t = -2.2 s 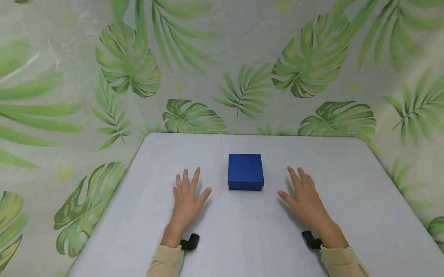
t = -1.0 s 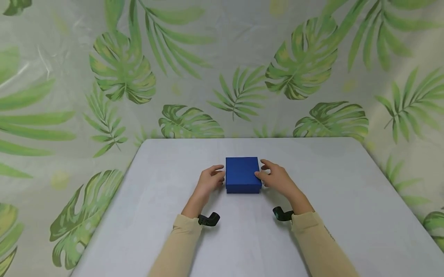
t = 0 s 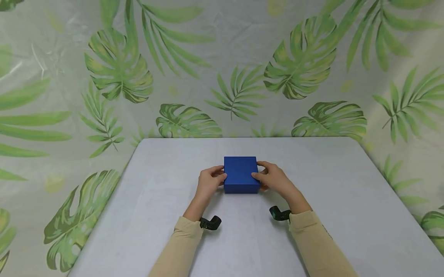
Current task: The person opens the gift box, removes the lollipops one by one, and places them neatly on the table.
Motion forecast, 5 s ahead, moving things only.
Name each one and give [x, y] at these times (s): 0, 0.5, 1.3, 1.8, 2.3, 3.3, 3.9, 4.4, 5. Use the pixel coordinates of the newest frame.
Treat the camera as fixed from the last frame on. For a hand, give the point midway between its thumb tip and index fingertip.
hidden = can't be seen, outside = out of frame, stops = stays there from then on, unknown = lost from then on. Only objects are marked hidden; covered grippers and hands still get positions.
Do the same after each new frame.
blue gift box lid: [241, 171] [241, 170] [236, 165] [217, 166] [198, 168] [176, 183] [175, 189] [175, 188] [180, 188]
left hand: [229, 170] [228, 168] [221, 162] [205, 162] [186, 165] [166, 176] [166, 180] stops
right hand: [257, 167] [257, 166] [254, 159] [237, 161] [221, 159] [199, 180] [196, 183] stops

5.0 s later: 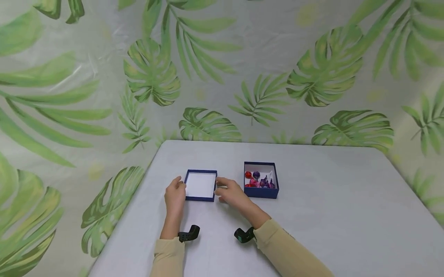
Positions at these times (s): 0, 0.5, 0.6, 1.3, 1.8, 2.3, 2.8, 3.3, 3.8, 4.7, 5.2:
pink lollipop: hidden hidden hidden hidden hidden hidden hidden [270, 185] [272, 181] [287, 170] [284, 175]
left hand: [185, 179] [200, 167] [208, 165] [247, 174] stops
right hand: [218, 184] [230, 175] [235, 173] [268, 170] [270, 174] [269, 177] [273, 179] [272, 175] [275, 170] [296, 161] [295, 166]

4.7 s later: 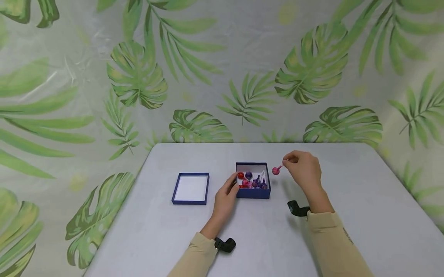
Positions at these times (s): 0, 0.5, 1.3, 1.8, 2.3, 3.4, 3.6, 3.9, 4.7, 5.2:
right hand: [286, 160] [286, 165] [288, 171] [289, 173] [289, 174] [292, 166] [289, 164] [284, 162] [263, 167] [256, 172]

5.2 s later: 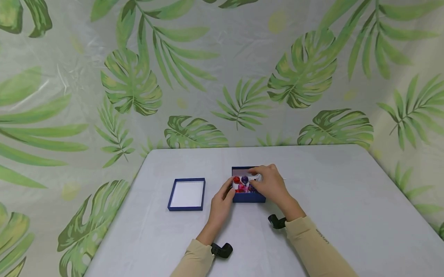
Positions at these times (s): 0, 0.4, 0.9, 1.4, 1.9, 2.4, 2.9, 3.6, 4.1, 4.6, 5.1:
pink lollipop: hidden hidden hidden hidden [246, 190] [246, 191] [247, 190] [249, 184] [256, 178] [267, 175] [273, 180]
right hand: [251, 176] [252, 177] [251, 179] [251, 180] [252, 187] [252, 187] [254, 183] [257, 176] [265, 171] [276, 169] [281, 174]

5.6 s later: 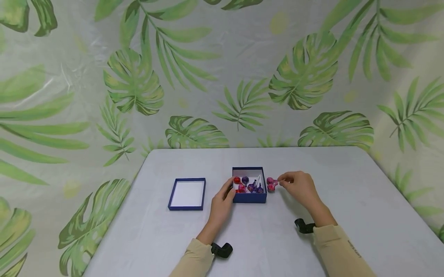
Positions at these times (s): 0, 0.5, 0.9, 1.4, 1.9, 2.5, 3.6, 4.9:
right hand: [282, 180] [286, 183] [286, 186] [286, 188] [286, 189] [288, 188] [285, 182] [256, 187]

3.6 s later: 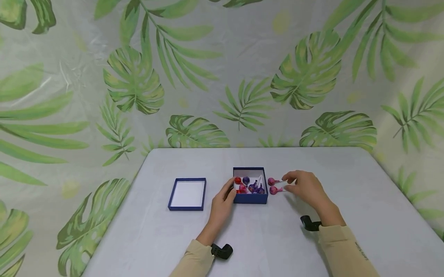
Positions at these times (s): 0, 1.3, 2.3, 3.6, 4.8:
purple lollipop: hidden [255, 190] [254, 191] [253, 179] [270, 186]
right hand: [286, 183] [257, 188] [256, 191] [255, 178] [276, 185]

